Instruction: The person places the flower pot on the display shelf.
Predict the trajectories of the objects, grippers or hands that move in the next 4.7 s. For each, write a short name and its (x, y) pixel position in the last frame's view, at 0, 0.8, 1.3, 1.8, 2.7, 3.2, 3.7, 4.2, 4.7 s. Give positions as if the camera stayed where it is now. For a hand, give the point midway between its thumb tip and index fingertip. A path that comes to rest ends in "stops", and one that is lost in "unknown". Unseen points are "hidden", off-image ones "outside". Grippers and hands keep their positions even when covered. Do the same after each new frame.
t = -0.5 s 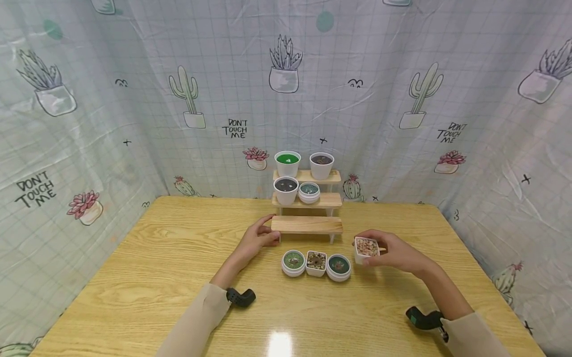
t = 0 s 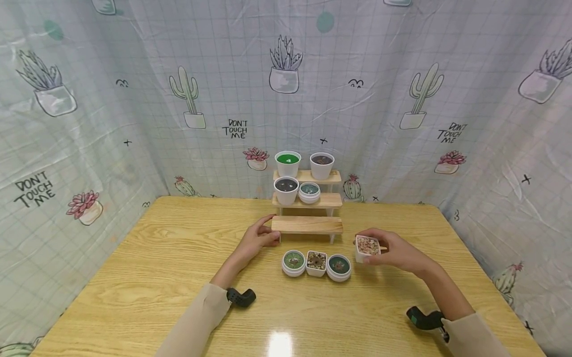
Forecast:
square white pot with pink pebbles: (367, 248) (368, 245) (364, 239) (360, 233) (351, 219) (347, 212) (345, 204) (341, 195) (338, 191)
right hand: (358, 249) (359, 245) (355, 238) (350, 232) (343, 218) (339, 210) (336, 204) (334, 195) (331, 191)

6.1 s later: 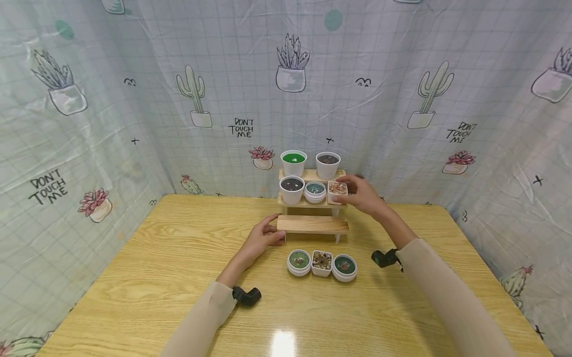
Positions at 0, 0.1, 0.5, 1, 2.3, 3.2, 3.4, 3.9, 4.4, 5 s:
right hand: (333, 189) (333, 189) (335, 189) (334, 189) (344, 193) (342, 252) (340, 256) (338, 265) (339, 269) (341, 264)

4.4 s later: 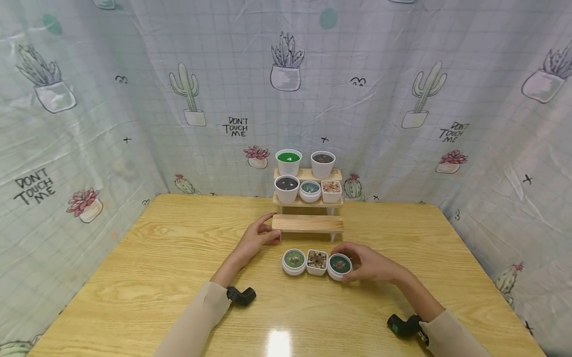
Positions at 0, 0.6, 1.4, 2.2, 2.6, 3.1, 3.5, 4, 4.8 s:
round white pot with dark teal filling: (340, 266) (342, 262) (343, 258) (337, 248) (332, 241) (321, 231) (309, 223) (297, 220) (290, 220)
right hand: (334, 268) (336, 264) (339, 259) (333, 247) (327, 242) (316, 231) (303, 223) (290, 220) (285, 219)

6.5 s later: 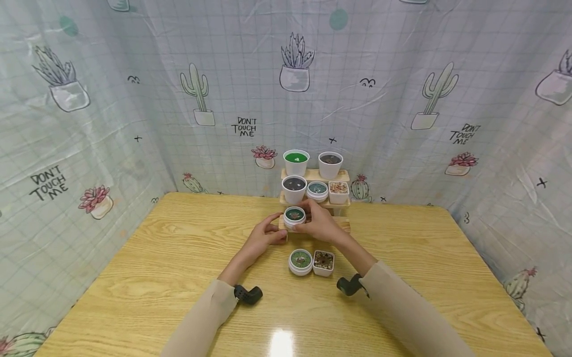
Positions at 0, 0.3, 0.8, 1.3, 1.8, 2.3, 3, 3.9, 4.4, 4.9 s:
square white pot with brown pebbles: (324, 263) (324, 263) (324, 263) (324, 263) (324, 263) (324, 263) (325, 263) (327, 262) (329, 259) (331, 254)
right hand: (293, 218) (293, 218) (299, 220) (317, 230) (319, 252) (320, 260) (321, 264) (322, 264) (324, 260) (326, 254)

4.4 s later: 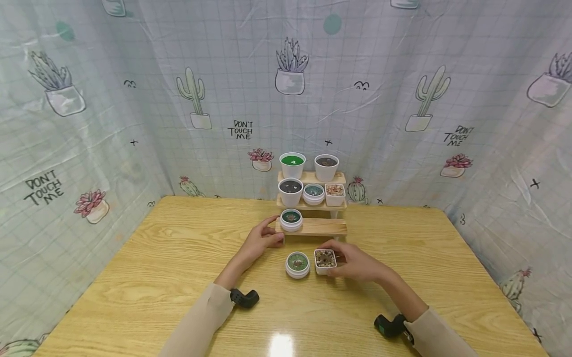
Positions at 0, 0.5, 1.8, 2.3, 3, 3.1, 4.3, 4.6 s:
square white pot with brown pebbles: (325, 261) (328, 255) (318, 224) (316, 221) stops
right hand: (320, 262) (322, 256) (315, 224) (312, 220) (309, 218) (309, 218) (311, 220) (320, 222)

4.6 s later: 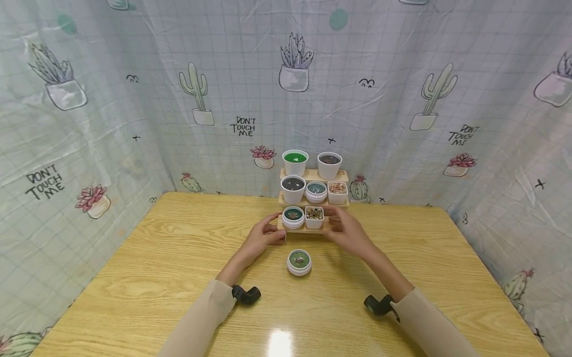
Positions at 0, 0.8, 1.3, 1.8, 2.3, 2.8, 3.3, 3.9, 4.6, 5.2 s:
round white pot with light green filling: (299, 262) (299, 262) (299, 262) (298, 262) (299, 261) (301, 260) (306, 255) (314, 248) (324, 239) (335, 230)
right hand: (322, 220) (310, 250) (297, 258) (294, 260) (294, 263) (296, 261) (302, 257) (310, 249) (319, 240) (329, 233)

